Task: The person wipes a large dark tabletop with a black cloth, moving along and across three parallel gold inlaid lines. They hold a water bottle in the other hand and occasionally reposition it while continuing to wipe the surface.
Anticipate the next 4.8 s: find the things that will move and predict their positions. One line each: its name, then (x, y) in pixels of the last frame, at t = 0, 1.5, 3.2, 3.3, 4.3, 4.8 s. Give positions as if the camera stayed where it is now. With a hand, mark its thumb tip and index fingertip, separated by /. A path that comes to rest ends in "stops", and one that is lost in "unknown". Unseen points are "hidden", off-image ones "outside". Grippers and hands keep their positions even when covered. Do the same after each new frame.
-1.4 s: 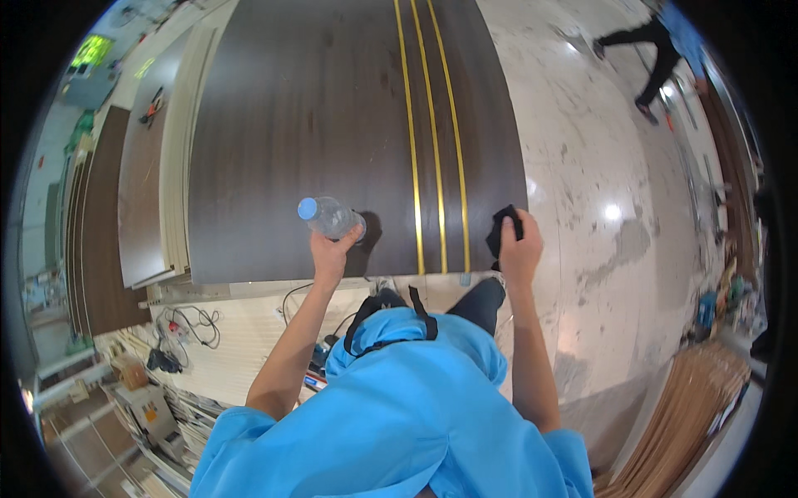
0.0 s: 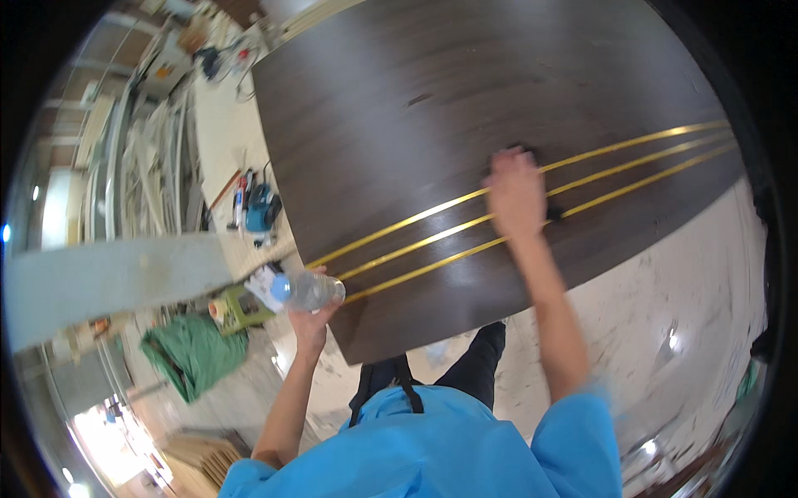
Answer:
clear water bottle with blue cap: (308, 291) (551, 305) (379, 349) (374, 346) (379, 315) (385, 305)
black cloth: (524, 174) (573, 258) (452, 239) (481, 219) (518, 218) (476, 263)
left hand: (340, 297)/(317, 273) (553, 343)/(527, 305) (419, 349)/(376, 339) (409, 345)/(367, 337) (409, 302)/(379, 294) (412, 299)/(381, 295)
right hand: (491, 185)/(502, 163) (582, 236)/(565, 227) (469, 270)/(459, 250) (485, 260)/(476, 240) (481, 225)/(476, 217) (454, 249)/(455, 246)

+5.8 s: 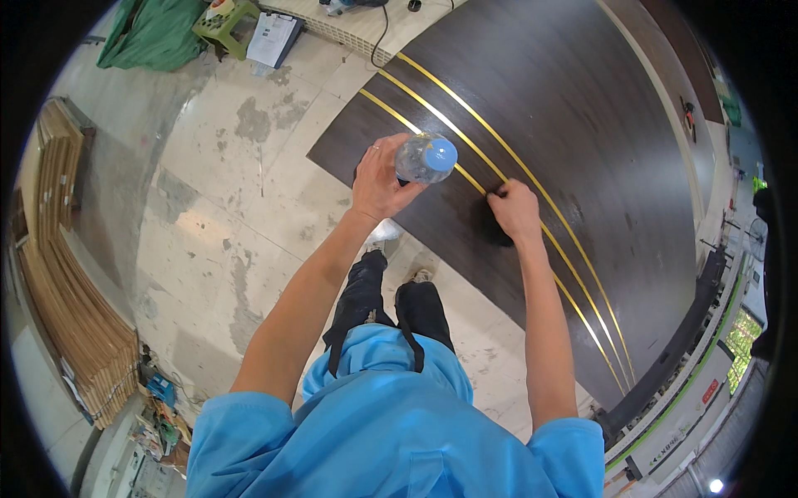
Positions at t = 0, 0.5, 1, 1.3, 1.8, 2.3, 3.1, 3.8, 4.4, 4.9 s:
clear water bottle with blue cap: (425, 158) (431, 160) (431, 159) (420, 152) (414, 143) (371, 142) (421, 173) (413, 169) (400, 158) (407, 165)
black cloth: (493, 219) (489, 225) (500, 234) (467, 200) (485, 215) (413, 145) (492, 248) (541, 295) (564, 323) (559, 287)
left hand: (430, 178)/(413, 139) (427, 183)/(414, 139) (426, 180)/(413, 140) (423, 173)/(406, 135) (424, 167)/(398, 134) (403, 161)/(369, 135) (454, 189)/(437, 169) (445, 184)/(429, 161) (436, 175)/(416, 150) (443, 182)/(421, 155)
right hand: (495, 196)/(499, 194) (491, 200)/(500, 196) (502, 208)/(510, 208) (472, 175)/(479, 173) (485, 188)/(494, 189) (386, 97)/(390, 96) (528, 243)/(533, 243) (555, 288)/(558, 285) (576, 319)/(575, 324) (573, 272)/(571, 274)

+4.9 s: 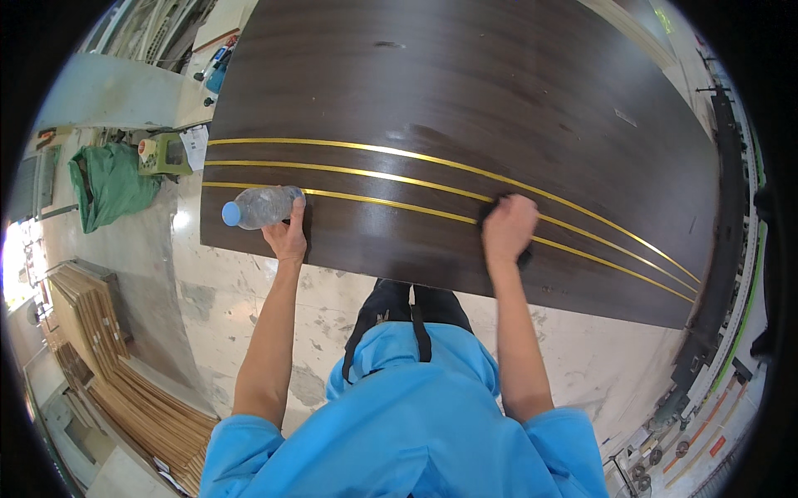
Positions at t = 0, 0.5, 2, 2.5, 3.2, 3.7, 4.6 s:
black cloth: (491, 222) (431, 207) (486, 223) (470, 226) (475, 223) (487, 221) (541, 227)
left hand: (298, 200)/(278, 190) (305, 200)/(284, 189) (309, 205)/(285, 193) (309, 205)/(284, 192) (310, 205)/(284, 192) (307, 202)/(284, 191) (373, 231)/(355, 218)
right hand: (499, 196)/(500, 199) (468, 193)/(475, 193) (493, 197)/(506, 197) (480, 198)/(491, 196) (490, 199)/(501, 198) (498, 196)/(508, 196) (535, 233)/(536, 220)

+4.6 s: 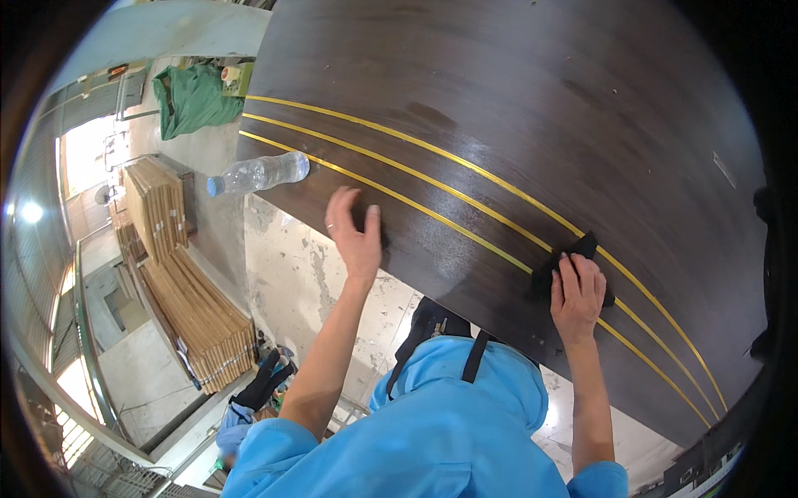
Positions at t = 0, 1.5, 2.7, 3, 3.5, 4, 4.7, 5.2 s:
black cloth: (567, 268) (450, 186) (415, 162) (399, 152) (415, 154) (400, 150) (413, 146) (450, 147)
left hand: (375, 210)/(357, 193) (390, 193)/(389, 195) (337, 254)/(350, 275) (335, 266)/(344, 273) (355, 287)/(352, 293) (358, 283)/(361, 291) (373, 197)/(367, 202) (355, 200)/(353, 199)
right hand: (559, 272)/(564, 258) (431, 195)/(422, 172) (403, 175)/(392, 154) (388, 168)/(380, 148) (394, 157)/(391, 144) (382, 157)/(377, 145) (387, 148)/(378, 123) (422, 149)/(412, 126)

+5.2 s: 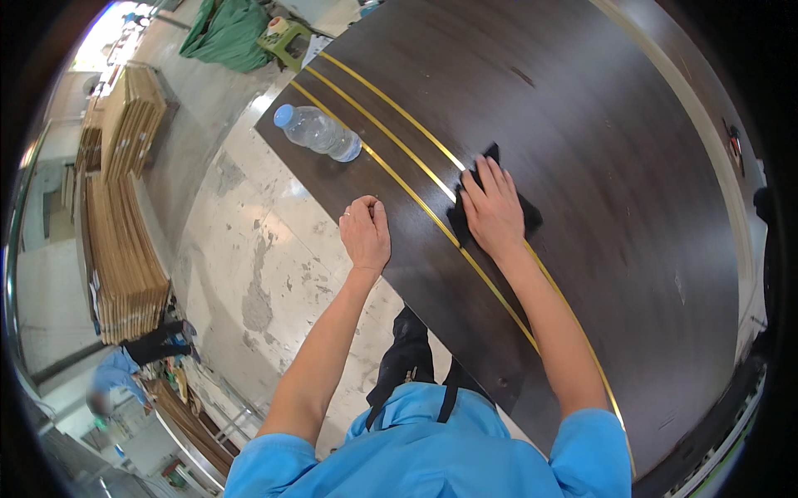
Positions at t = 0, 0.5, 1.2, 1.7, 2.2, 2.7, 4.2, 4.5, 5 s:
clear water bottle with blue cap: (319, 132) (319, 132) (319, 132) (319, 132) (319, 132) (319, 132) (367, 191) (414, 260) (534, 401)
black cloth: (490, 199) (475, 166) (508, 218) (499, 191) (485, 178) (508, 199) (518, 229) (574, 345) (575, 361)
left hand: (379, 204)/(375, 203) (389, 203)/(379, 218) (390, 202)/(382, 213) (392, 203)/(384, 215) (393, 204)/(384, 215) (396, 210)/(387, 220) (402, 205)/(379, 185) (432, 285)/(412, 249) (510, 408)/(517, 365)
right hand: (465, 189)/(468, 167) (455, 165)/(457, 149) (495, 209)/(497, 200) (485, 173)/(493, 166) (481, 168)/(491, 162) (491, 173)/(501, 171) (510, 207)/(519, 203) (577, 334)/(586, 334) (598, 346)/(586, 336)

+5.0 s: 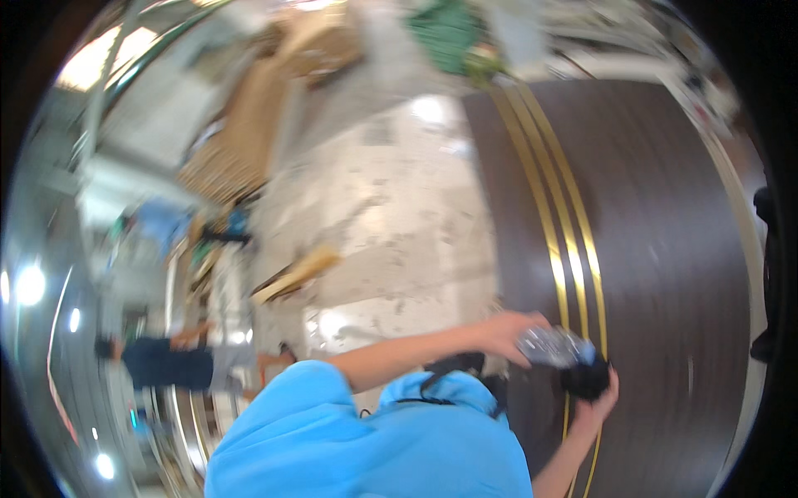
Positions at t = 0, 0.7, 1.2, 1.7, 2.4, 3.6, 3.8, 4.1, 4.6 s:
clear water bottle with blue cap: (555, 347) (551, 382) (541, 354) (545, 359) (539, 351) (501, 176) (498, 175) (501, 177) (502, 180)
black cloth: (586, 377) (582, 361) (579, 347) (578, 349) (574, 345) (589, 384) (593, 300) (590, 333) (588, 309)
left hand: (524, 368)/(546, 330) (549, 417)/(573, 372) (505, 381)/(514, 337) (509, 377)/(512, 341) (508, 363)/(509, 338) (520, 203)/(510, 184) (521, 201)/(508, 185) (524, 201)/(510, 186) (524, 207)/(511, 189)
right hand: (611, 368)/(603, 357) (575, 370)/(574, 356) (602, 331)/(583, 321) (602, 335)/(582, 324) (596, 335)/(577, 322) (590, 360)/(601, 363) (579, 277)/(584, 276) (596, 306)/(603, 305) (596, 270)/(605, 275)

